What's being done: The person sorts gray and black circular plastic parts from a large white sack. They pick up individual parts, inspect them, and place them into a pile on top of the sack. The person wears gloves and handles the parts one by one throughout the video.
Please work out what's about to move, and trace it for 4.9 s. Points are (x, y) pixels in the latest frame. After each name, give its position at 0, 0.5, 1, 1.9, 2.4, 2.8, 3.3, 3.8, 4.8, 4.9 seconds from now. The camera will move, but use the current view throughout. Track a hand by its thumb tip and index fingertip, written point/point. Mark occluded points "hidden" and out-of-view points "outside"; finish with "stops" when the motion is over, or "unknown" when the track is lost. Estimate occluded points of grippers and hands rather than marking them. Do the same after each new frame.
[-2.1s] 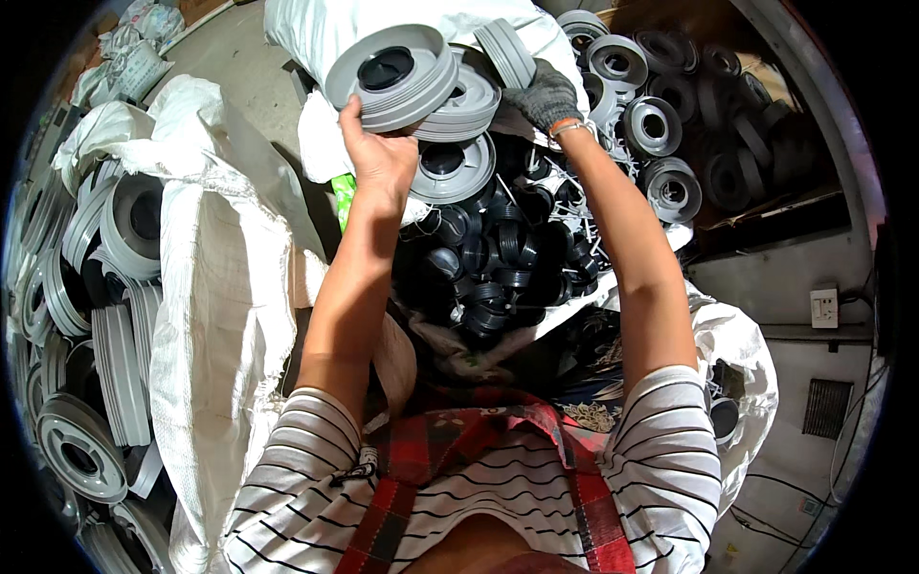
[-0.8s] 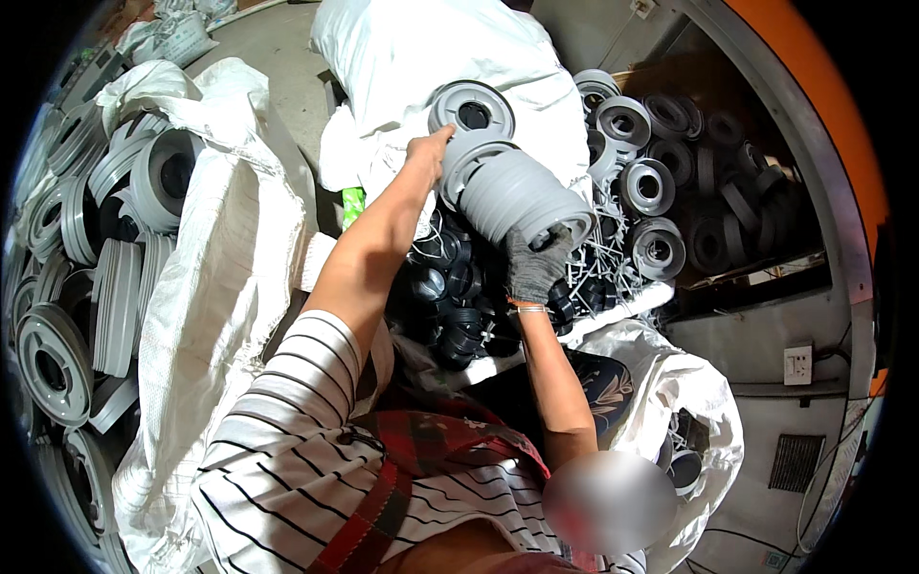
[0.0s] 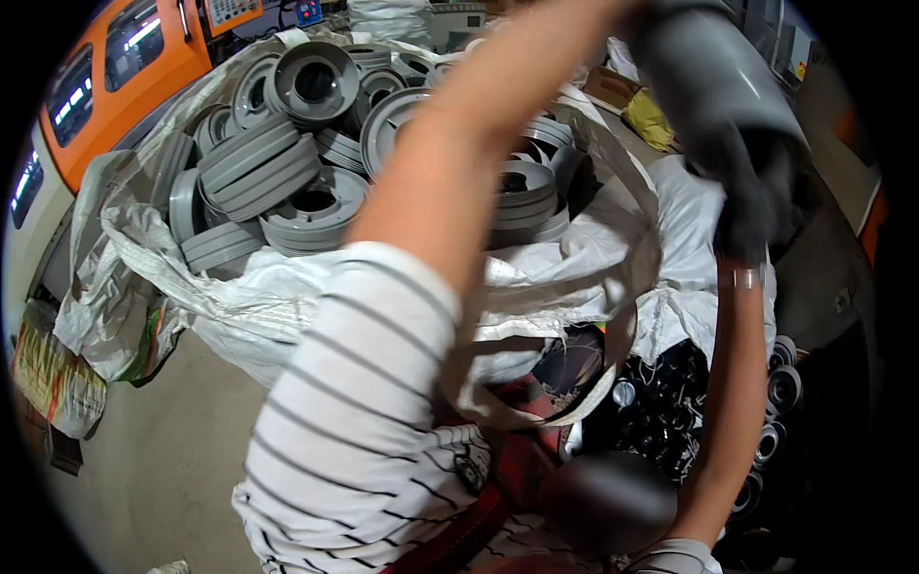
stack of gray plastic rings: (711, 79) (441, 88) hidden hidden hidden hidden hidden hidden hidden hidden
gray plastic ring: hidden hidden hidden hidden hidden (788, 472) (726, 508) (727, 429) (722, 405) (722, 405)
gray plastic ring: (748, 488) (748, 488) (748, 488) (748, 488) (744, 472) (767, 424) stops
left hand: outside (268, 27)/(243, 32) unknown
right hand: (730, 141)/(746, 127) (564, 238)/(579, 211) (652, 310)/(662, 303) (751, 513)/(750, 516) (742, 497)/(743, 502) (737, 436)/(744, 426) (753, 497)/(752, 501) (761, 448)/(766, 446) (771, 484)/(792, 494) (770, 483)/(792, 493)

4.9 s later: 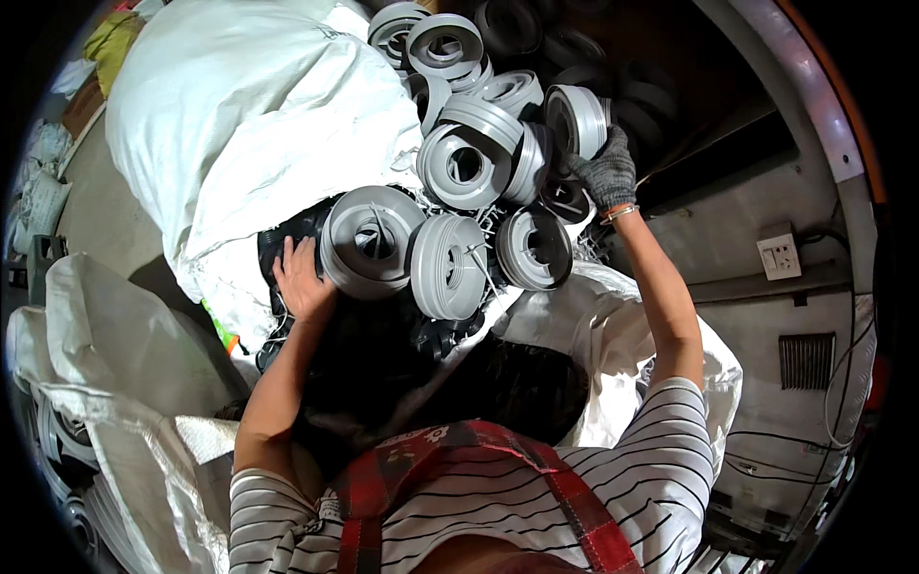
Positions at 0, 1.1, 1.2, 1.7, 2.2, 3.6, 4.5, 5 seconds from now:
gray plastic ring: (372, 241) (279, 312) (212, 328) (202, 354) (182, 369) (353, 438) (364, 450) (352, 425)
gray plastic ring: (576, 122) (458, 218) (458, 218) (458, 218) (458, 218) hidden hidden hidden
left hand: (330, 260)/(311, 240) (234, 319)/(270, 285) (221, 336)/(216, 304) (207, 349)/(197, 329) (233, 375)/(199, 357) (314, 412)/(317, 374) (316, 424)/(324, 378) (345, 444)/(332, 396)
right hand: (570, 158)/(615, 127) (347, 367)/(340, 341) (359, 319)/(364, 292) (330, 240)/(332, 226) (320, 252)/(322, 227) (349, 417)/(343, 355) (344, 397)/(345, 362) (354, 383)/(343, 350)

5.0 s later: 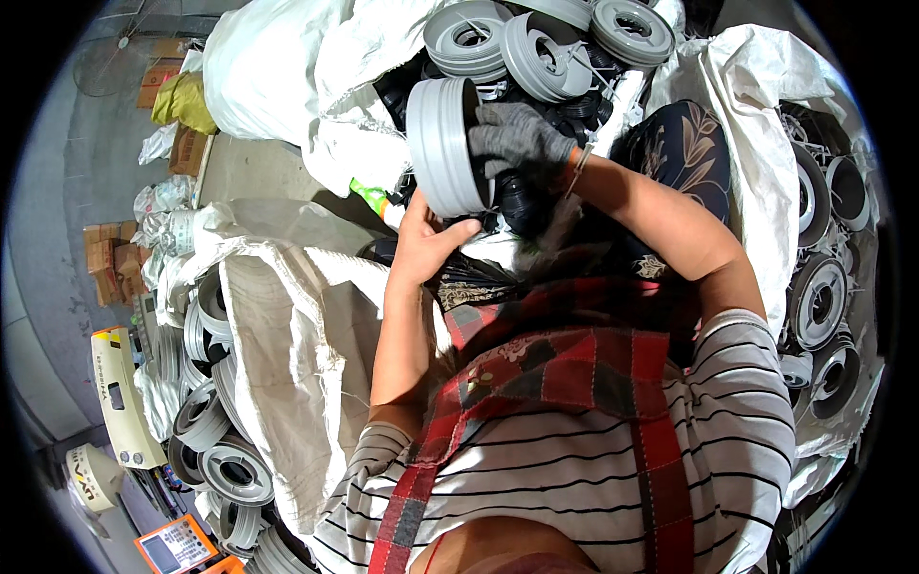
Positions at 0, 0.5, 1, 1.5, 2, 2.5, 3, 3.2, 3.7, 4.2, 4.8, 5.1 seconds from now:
gray plastic ring: (448, 148) (440, 164) (431, 198) (438, 220) (438, 220) (438, 220) (438, 220) (438, 220) hidden hidden hidden hidden
gray plastic ring: (547, 57) (547, 57) (539, 52) (404, 94) (405, 152) (449, 154) (453, 138) (447, 149) (417, 188) (439, 190) stops
gray plastic ring: (468, 42) (468, 42) (468, 42) (468, 42) (468, 42) (468, 42) (468, 42) (468, 42) (463, 41) (390, 71) (401, 66) (409, 68)
left hand: (475, 221)/(455, 173) (472, 229)/(457, 182) (469, 223)/(442, 179) (441, 127)/(412, 111) (395, 156)/(399, 144) (431, 164)/(439, 148) (472, 207)/(458, 174) (462, 226)/(441, 176) (455, 239)/(433, 192) (370, 112)/(379, 106) (347, 79)/(374, 70) (358, 67)/(386, 71)
right hand: (485, 174)/(462, 138) (466, 161)/(456, 139) (515, 60)/(535, 42) (502, 112)/(496, 99) (466, 143)/(468, 122) (473, 176)/(445, 126) (475, 159)/(459, 124) (460, 163)/(442, 136) (466, 78)/(456, 55) (442, 99)/(431, 82) (430, 98)/(434, 85) (437, 102)/(434, 86)

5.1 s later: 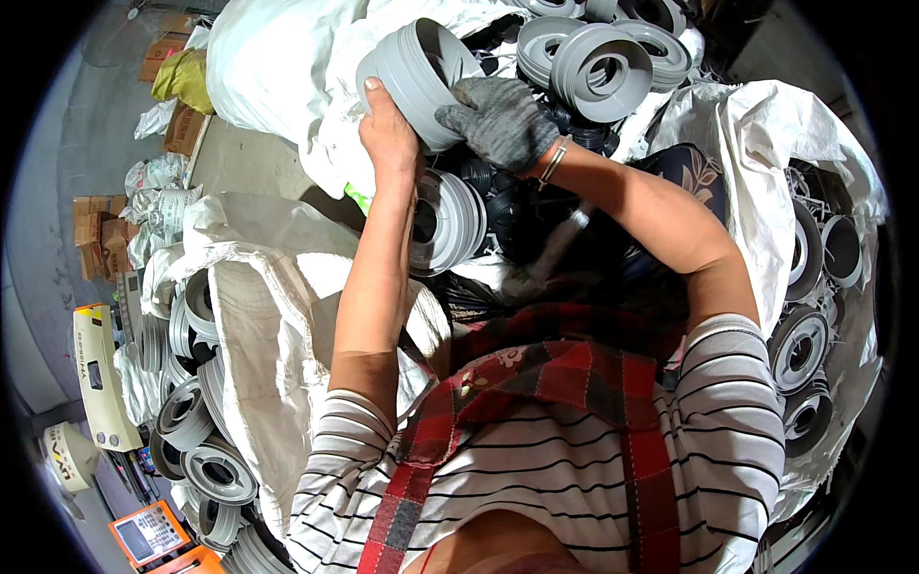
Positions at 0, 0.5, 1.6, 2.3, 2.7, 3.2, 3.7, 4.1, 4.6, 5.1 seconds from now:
gray plastic ring: (419, 83) (440, 71) (393, 86) (422, 135) (441, 143) (425, 151) (399, 197) (411, 210) (444, 237) (444, 237)
gray plastic ring: (602, 72) (602, 72) (602, 72) (602, 72) (602, 72) (602, 72) (602, 72) (548, 88) (376, 150) (436, 133)
gray plastic ring: hidden (488, 69) (511, 18) (559, 20) stops
left hand: (367, 79)/(395, 82) (453, 98)/(436, 87) (365, 89)/(382, 83) (392, 147)/(411, 133) (411, 152)/(427, 137) (451, 231)/(431, 177) (439, 259)/(403, 216) (419, 215)/(393, 185) (377, 162)/(387, 140) (419, 152)/(422, 133)
right hand: (445, 125)/(444, 107) (468, 68)/(485, 55) (504, 29)/(517, 17) (442, 147)/(436, 116) (461, 165)/(443, 105) (449, 159)/(433, 115) (494, 107)/(472, 85) (553, 36)/(562, 33) (514, 121)/(524, 108) (451, 148)/(445, 101)

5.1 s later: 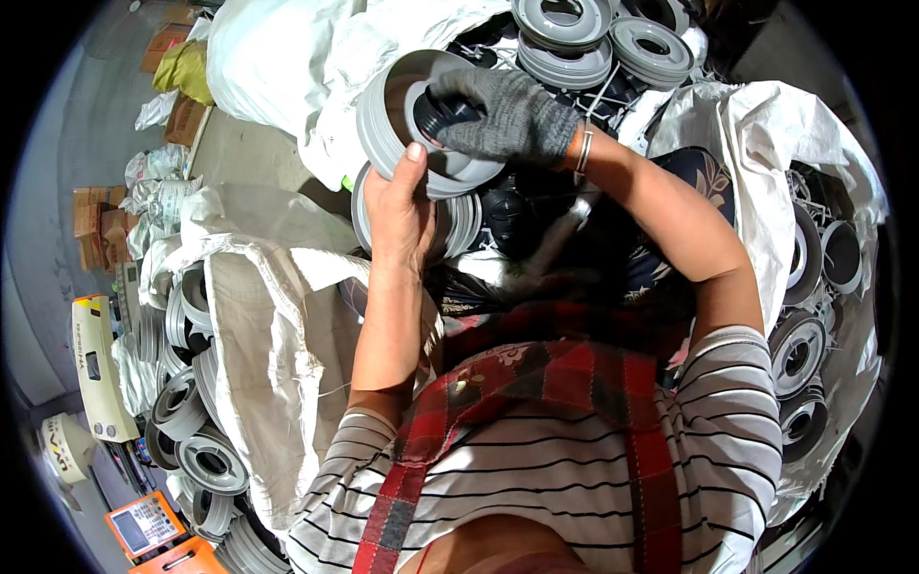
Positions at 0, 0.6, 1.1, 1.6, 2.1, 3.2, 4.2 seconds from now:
gray plastic ring: (428, 123) (432, 122) (443, 135) (379, 202) (405, 217) stops
gray plastic ring: (561, 16) (561, 16) (561, 16) (560, 14) (337, 120) (435, 105) (417, 122)
left hand: (414, 143)/(419, 123) (451, 161)/(431, 139) (452, 217)/(427, 155) (420, 258)/(390, 213) (310, 133)/(340, 109) (428, 122)/(431, 102) (458, 218)/(398, 132)
right hand: (447, 139)/(443, 92) (451, 151)/(444, 78) (453, 146)/(430, 106) (541, 38)/(544, 30) (445, 113)/(423, 103) (450, 122)/(448, 54) (452, 114)/(432, 65)

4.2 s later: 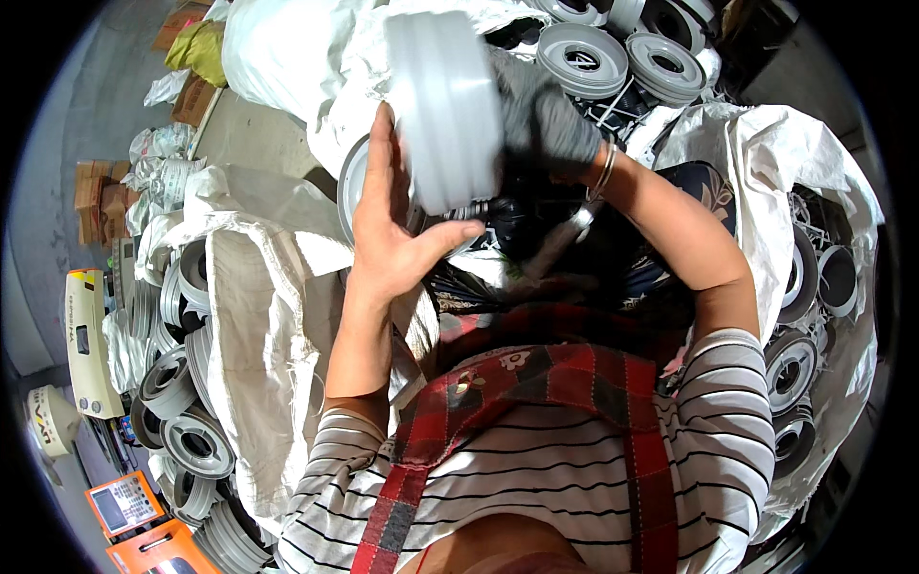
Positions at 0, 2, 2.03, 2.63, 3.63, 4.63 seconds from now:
stack of gray plastic rings: hidden (99, 459) (101, 462) (144, 511) hidden hidden
gray plastic ring: hidden hidden hidden hidden (435, 96) (456, 109)
left hand: (470, 212)/(417, 123) (159, 463)/(140, 497) (156, 473)/(141, 508) (180, 393)/(141, 394) (410, 96)/(431, 95) (435, 111)/(455, 103)
right hand: (470, 110)/(455, 61) (176, 295)/(163, 270) (157, 310)/(144, 285) (395, 83)/(392, 72) (463, 130)/(453, 94) (470, 128)/(476, 78)

